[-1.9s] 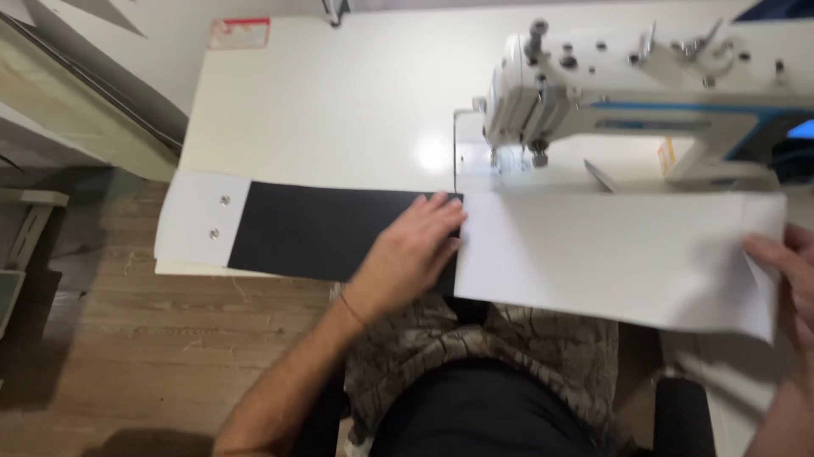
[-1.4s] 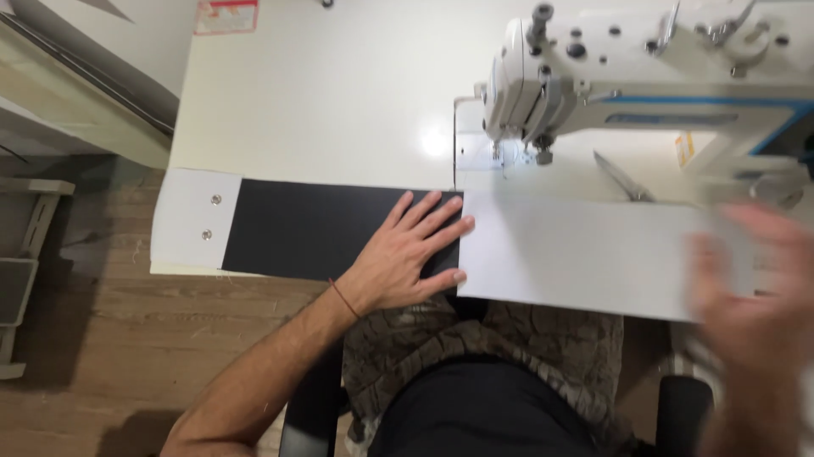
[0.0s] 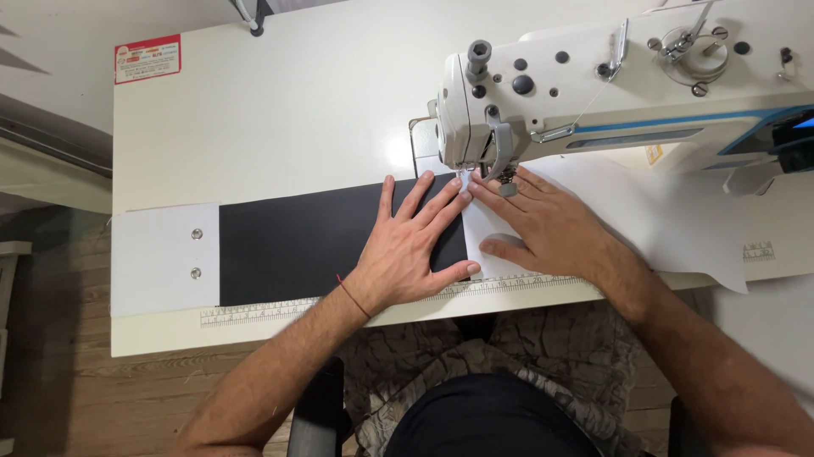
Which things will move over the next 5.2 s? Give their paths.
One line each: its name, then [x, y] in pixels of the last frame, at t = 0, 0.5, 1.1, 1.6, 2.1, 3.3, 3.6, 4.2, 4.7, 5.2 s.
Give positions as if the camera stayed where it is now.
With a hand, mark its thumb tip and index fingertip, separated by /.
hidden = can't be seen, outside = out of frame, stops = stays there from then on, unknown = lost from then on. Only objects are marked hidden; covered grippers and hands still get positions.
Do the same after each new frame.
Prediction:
black and white fabric strip with snaps: [394, 235] [392, 237] [395, 235] [398, 234] [393, 228] [392, 223] [391, 218] [392, 201] [390, 196] [386, 196]
left hand: [479, 266]/[471, 191] [477, 266]/[472, 193] [479, 269]/[481, 204] [477, 287]/[496, 232] [474, 292]/[493, 228] [479, 294]/[496, 221] [478, 290]/[495, 212] [467, 305]/[490, 219] [465, 310]/[488, 220] [462, 303]/[485, 219]
right hand: [482, 251]/[472, 189] [484, 250]/[477, 187] [484, 251]/[476, 186] [541, 229]/[573, 167] [687, 229]/[739, 187] [518, 285]/[536, 217] [516, 282]/[540, 208] [649, 231]/[679, 177] [659, 228]/[692, 186] [680, 236]/[710, 187]

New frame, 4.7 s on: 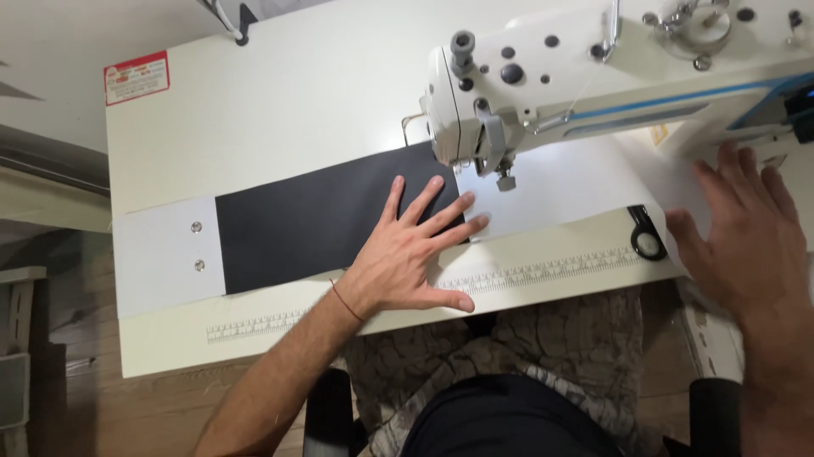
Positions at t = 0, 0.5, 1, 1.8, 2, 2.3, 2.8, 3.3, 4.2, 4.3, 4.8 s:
black and white fabric strip with snaps: [385, 206] [382, 205] [377, 197] [373, 185] [376, 190] [379, 196] [377, 181] [375, 167] [369, 150] [371, 153] [371, 157]
left hand: [471, 316]/[488, 222] [467, 309]/[485, 221] [467, 299]/[484, 212] [462, 291]/[481, 204] [463, 297]/[482, 208] [445, 268]/[447, 193] [431, 222]/[443, 181] [423, 202]/[438, 170] [418, 181]/[433, 149] stops
right hand: [667, 217]/[699, 170] [689, 225]/[718, 170] [683, 220]/[710, 173] [682, 216]/[695, 190] [678, 215]/[693, 189] [672, 228]/[697, 190] [678, 232]/[704, 187] [678, 233]/[705, 187] [677, 228]/[693, 201] [674, 226]/[688, 207] [680, 227]/[700, 204]

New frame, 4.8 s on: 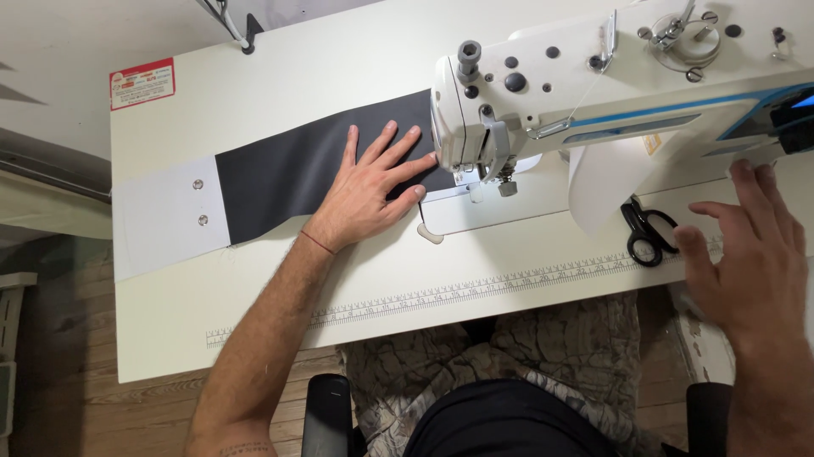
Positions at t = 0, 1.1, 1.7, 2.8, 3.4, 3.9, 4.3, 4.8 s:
black and white fabric strip with snaps: [374, 156] [375, 155] [374, 153] [348, 160] [344, 182] [353, 210] stops
black-handled scissors: [633, 213] [633, 213] [633, 213] [632, 206] [562, 270] [471, 249] [446, 222] [428, 217]
left hand: [421, 186]/[436, 155] [421, 187]/[437, 157] [422, 185]/[437, 153] [409, 173]/[408, 140] [389, 183]/[385, 151] [401, 197]/[373, 179] [386, 199]/[383, 203] [381, 206]/[380, 204]
right hand: [677, 227]/[696, 206] [678, 220]/[692, 223] [671, 235]/[700, 213] [647, 258]/[664, 233] [585, 330]/[580, 321] [475, 274]/[477, 307] [456, 227]/[454, 271] [433, 220]/[431, 265]

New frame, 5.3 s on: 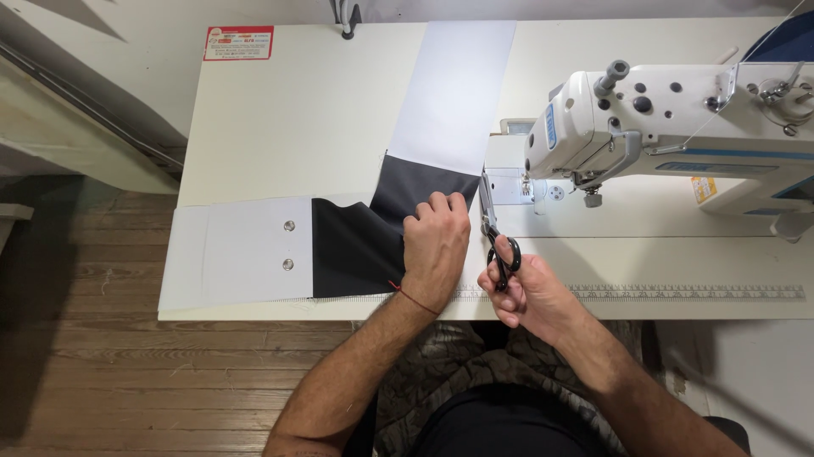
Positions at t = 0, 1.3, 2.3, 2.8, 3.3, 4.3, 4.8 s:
black and white fabric strip with snaps: [415, 206] [380, 232] [371, 217] [369, 215] [364, 216] [351, 211] [347, 215]
black-handled scissors: [491, 231] [418, 189] [412, 195] [410, 198] [412, 196] [386, 206] [419, 191]
left hand: [443, 213]/[444, 210] [372, 172]/[367, 167] [366, 163]/[364, 161] [367, 149]/[370, 142] [356, 141]/[357, 139] [356, 141]/[349, 140] [264, 119]/[245, 93]
right hand: [498, 233]/[492, 275] [430, 197]/[429, 238] [410, 220]/[421, 252] [409, 221]/[419, 254] [412, 213]/[419, 252] [413, 199]/[401, 249] [416, 214]/[412, 249]

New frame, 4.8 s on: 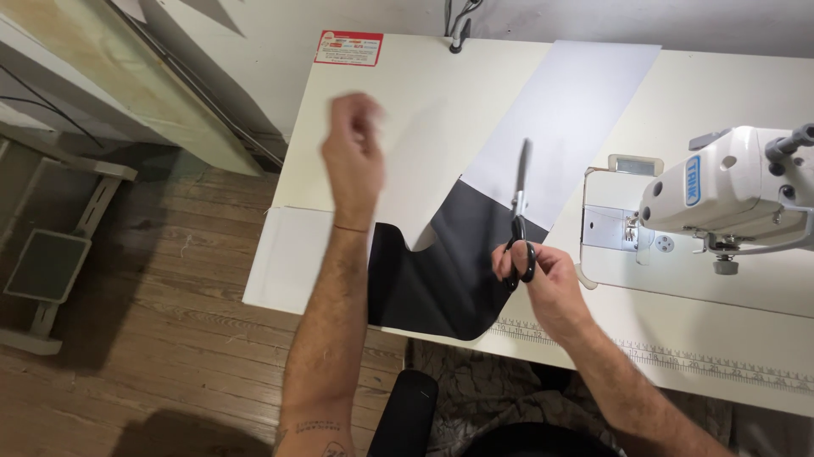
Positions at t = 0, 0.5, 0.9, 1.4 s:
black and white fabric strip with snaps: [468, 244] [468, 244] [460, 265] [453, 270]
black-handled scissors: [519, 216] [530, 181] [451, 214] [383, 273]
left hand: [375, 124]/[365, 98] [313, 293]/[304, 280] [363, 341]/[365, 325] [368, 349]/[355, 321]
right hand: [515, 241]/[502, 274] [517, 217]/[510, 230] [447, 288]/[442, 268] [404, 306]/[432, 305]

